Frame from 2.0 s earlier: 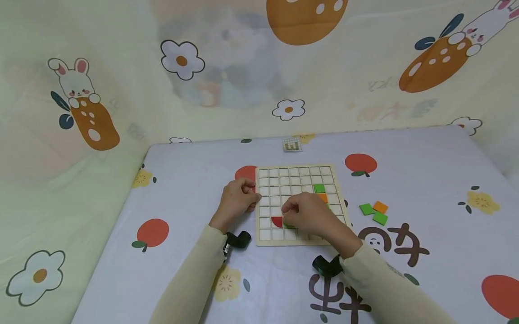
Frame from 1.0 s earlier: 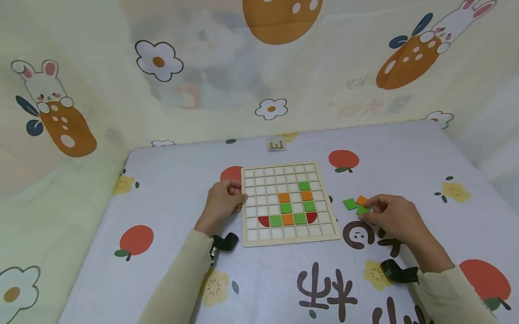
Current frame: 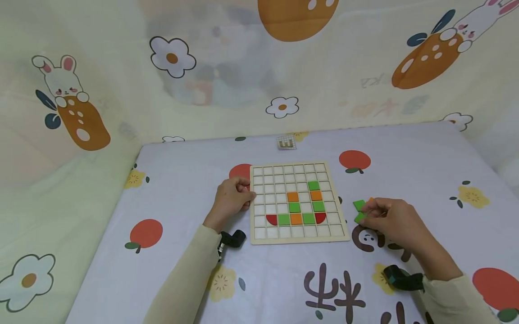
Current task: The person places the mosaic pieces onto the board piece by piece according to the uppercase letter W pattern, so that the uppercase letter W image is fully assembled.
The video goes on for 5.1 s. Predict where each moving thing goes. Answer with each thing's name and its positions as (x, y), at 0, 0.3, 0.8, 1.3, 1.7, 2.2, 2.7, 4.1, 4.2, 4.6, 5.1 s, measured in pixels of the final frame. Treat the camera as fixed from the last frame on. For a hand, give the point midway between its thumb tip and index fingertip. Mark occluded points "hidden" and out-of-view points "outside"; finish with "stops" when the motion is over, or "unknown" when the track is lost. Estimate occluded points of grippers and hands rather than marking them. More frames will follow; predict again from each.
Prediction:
green square tile: (360, 218) (357, 217) (344, 208) (281, 188) (270, 187) stops
right hand: (365, 216) (361, 215) (349, 209) (289, 189) (278, 187) (278, 187) (292, 185) (380, 201) (381, 199) (382, 205) (370, 202)

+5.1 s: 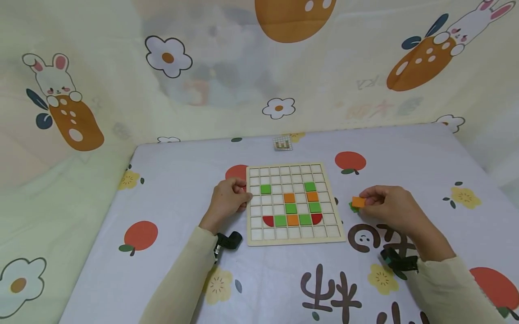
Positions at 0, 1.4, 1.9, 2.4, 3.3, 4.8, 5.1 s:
orange square tile: (358, 202) (267, 199) stops
green square tile: (354, 208) (354, 208) (354, 208) (356, 205) (357, 209) (313, 203) (286, 203)
right hand: (365, 203) (277, 199) (301, 192) (359, 204) (365, 207) (321, 204) (294, 204)

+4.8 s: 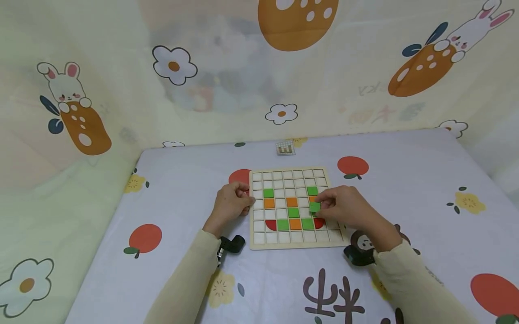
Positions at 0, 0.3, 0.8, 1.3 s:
green square tile: (315, 207) (288, 207) (272, 211) (270, 212)
right hand: (322, 208) (296, 208) (281, 211) (278, 212)

